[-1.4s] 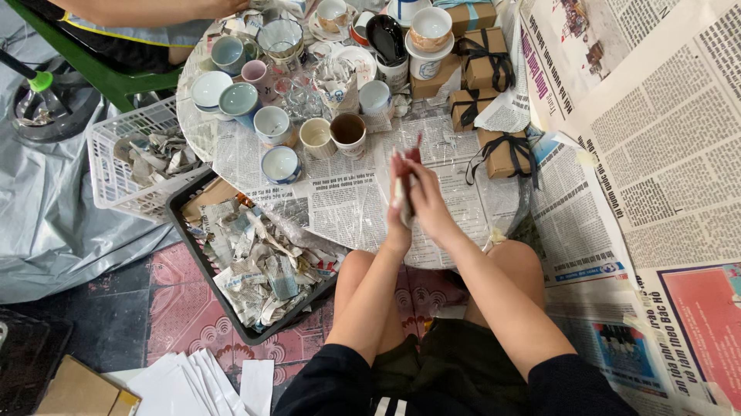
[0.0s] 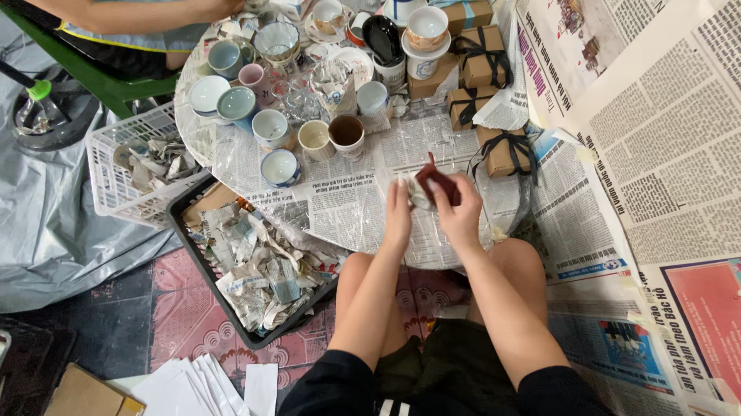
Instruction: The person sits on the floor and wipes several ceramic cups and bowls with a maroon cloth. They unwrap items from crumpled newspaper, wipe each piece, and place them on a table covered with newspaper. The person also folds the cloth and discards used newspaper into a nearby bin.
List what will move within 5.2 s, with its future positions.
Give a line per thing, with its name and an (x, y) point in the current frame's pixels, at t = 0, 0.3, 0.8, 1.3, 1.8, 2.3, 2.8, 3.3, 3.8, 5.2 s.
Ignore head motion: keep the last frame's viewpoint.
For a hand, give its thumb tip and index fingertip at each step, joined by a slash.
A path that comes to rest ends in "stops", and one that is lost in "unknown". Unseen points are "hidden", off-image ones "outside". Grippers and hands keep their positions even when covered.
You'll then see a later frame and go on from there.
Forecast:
small white ceramic saucer: (415, 193) (397, 197) (405, 186) (404, 186) (405, 192) (411, 194) (405, 199) (408, 188) (411, 193) (367, 197)
maroon cloth: (438, 185) (409, 194) (405, 209) (410, 213) (426, 197) (427, 184) (411, 190) (413, 209) (420, 212) (441, 193)
left hand: (399, 181)/(409, 181) (384, 187)/(414, 180) (373, 182)/(404, 166) (379, 183)/(409, 169) (387, 185)/(402, 161) (393, 187)/(405, 161) (386, 186)/(407, 162) (385, 186)/(406, 165) (387, 187)/(414, 173) (421, 193)/(428, 197)
right hand: (434, 186)/(442, 183) (405, 215)/(409, 198) (404, 222)/(396, 200) (407, 224)/(402, 208) (422, 204)/(426, 186) (423, 190)/(428, 171) (407, 198)/(408, 181) (407, 218)/(405, 202) (410, 225)/(408, 210) (428, 219)/(448, 187)

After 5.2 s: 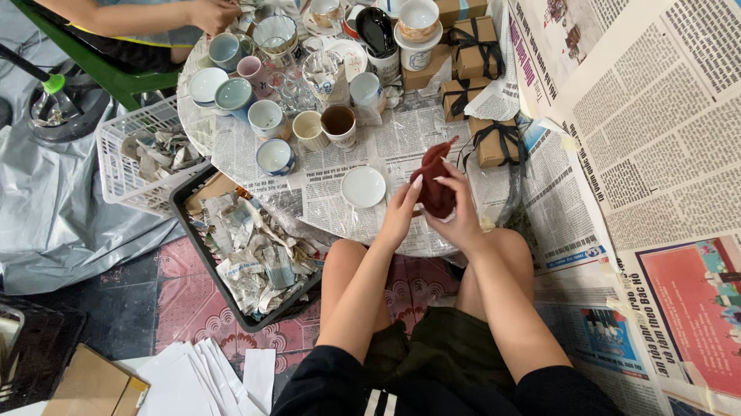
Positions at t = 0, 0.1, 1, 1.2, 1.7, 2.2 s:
maroon cloth: (435, 184) (429, 183) (442, 164) (438, 191) (441, 198) (445, 193)
left hand: (416, 184)/(424, 188) (417, 182)/(417, 175) (407, 171)/(399, 159) (408, 207)/(416, 192) (422, 196)/(408, 168) (434, 196)/(428, 175)
right hand: (422, 210)/(441, 178) (421, 211)/(441, 179) (460, 181)/(464, 165) (460, 211)/(458, 196) (449, 202)/(469, 176) (444, 206)/(454, 180)

